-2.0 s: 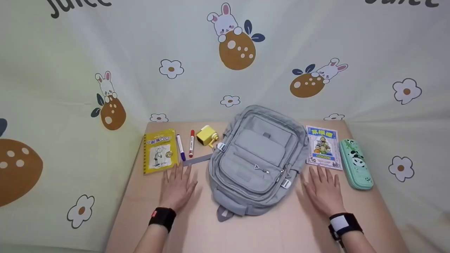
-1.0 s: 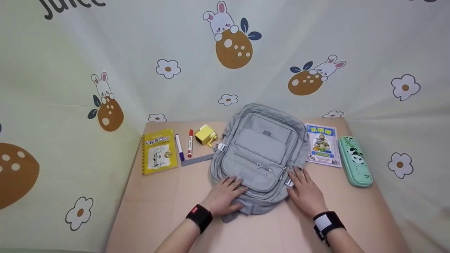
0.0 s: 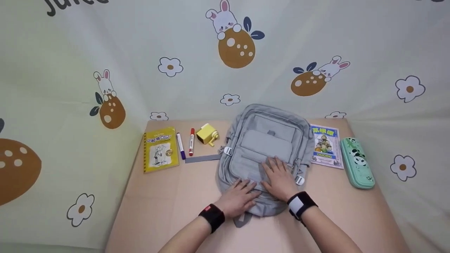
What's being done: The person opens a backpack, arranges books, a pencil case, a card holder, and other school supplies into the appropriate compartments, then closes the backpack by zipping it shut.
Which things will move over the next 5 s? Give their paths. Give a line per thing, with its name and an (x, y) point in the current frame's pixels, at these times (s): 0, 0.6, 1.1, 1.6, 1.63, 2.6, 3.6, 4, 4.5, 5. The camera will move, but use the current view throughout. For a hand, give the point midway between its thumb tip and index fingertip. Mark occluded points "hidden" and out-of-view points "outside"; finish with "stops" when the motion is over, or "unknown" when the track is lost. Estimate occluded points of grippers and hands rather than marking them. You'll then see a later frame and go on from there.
left hand: (255, 199) (218, 154) (222, 153) (220, 154) (220, 154) (216, 159) (215, 160) (215, 163) stops
right hand: (260, 174) (255, 175) (239, 196) unknown

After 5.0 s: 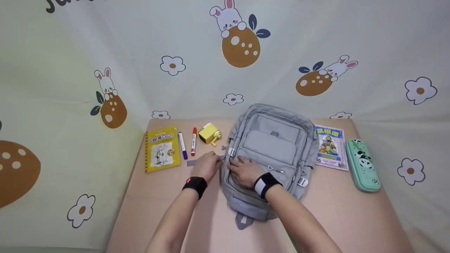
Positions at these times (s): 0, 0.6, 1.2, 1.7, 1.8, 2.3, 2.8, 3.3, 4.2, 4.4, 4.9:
left hand: (218, 164) (216, 167) (216, 173) (216, 173) (216, 173) (214, 178) (217, 185) (216, 185) (220, 190) (227, 190) (229, 192)
right hand: (227, 171) (228, 173) (227, 173) (226, 181) (226, 181) (225, 182) (224, 182) (232, 185) (243, 201) (243, 202) (247, 204)

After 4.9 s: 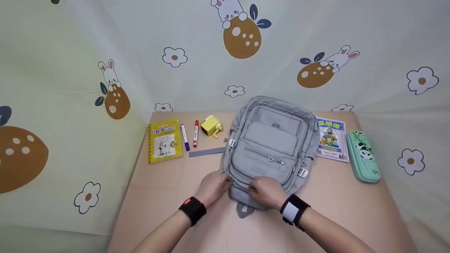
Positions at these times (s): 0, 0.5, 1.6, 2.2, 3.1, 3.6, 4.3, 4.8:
left hand: (230, 182) (228, 182) (239, 194) (240, 194) (244, 195) (246, 196) (255, 202) (259, 203)
right hand: (247, 194) (261, 197) (261, 198) (277, 197) (282, 195) (283, 197) (277, 200) (282, 199)

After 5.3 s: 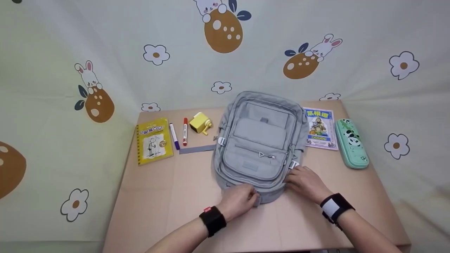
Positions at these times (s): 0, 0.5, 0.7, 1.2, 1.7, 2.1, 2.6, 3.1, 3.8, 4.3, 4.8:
left hand: (253, 198) (263, 199) (267, 199) (268, 199) (262, 192) (262, 194) (262, 195) (274, 191) (269, 187) (266, 186) (265, 186)
right hand: (282, 185) (280, 183) (280, 183) (271, 196) (274, 195) (280, 195) (286, 189) (285, 191) (290, 180) (297, 173) (299, 163)

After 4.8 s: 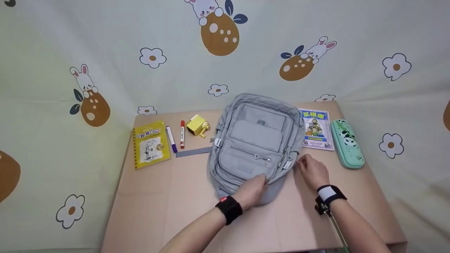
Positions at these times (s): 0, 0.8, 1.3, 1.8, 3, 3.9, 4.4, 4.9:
left hand: (264, 188) (264, 189) (266, 186) (260, 185) (244, 144) (201, 139) (168, 151) (162, 159)
right hand: (296, 164) (298, 160) (271, 180) (267, 182) (269, 154) stops

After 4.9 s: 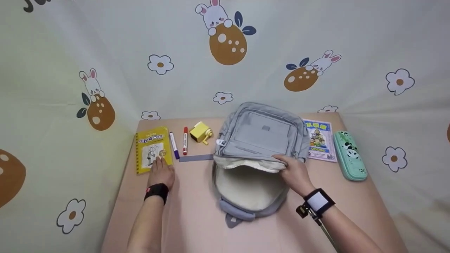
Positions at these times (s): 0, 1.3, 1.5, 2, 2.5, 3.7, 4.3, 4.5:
yellow spiral notebook: (154, 150) (157, 164) (157, 164) (157, 164) (156, 164) (215, 190) (250, 177) (255, 174)
left hand: (164, 165) (149, 185) (146, 187) (144, 188) (137, 182) (187, 194) (228, 176) (234, 170)

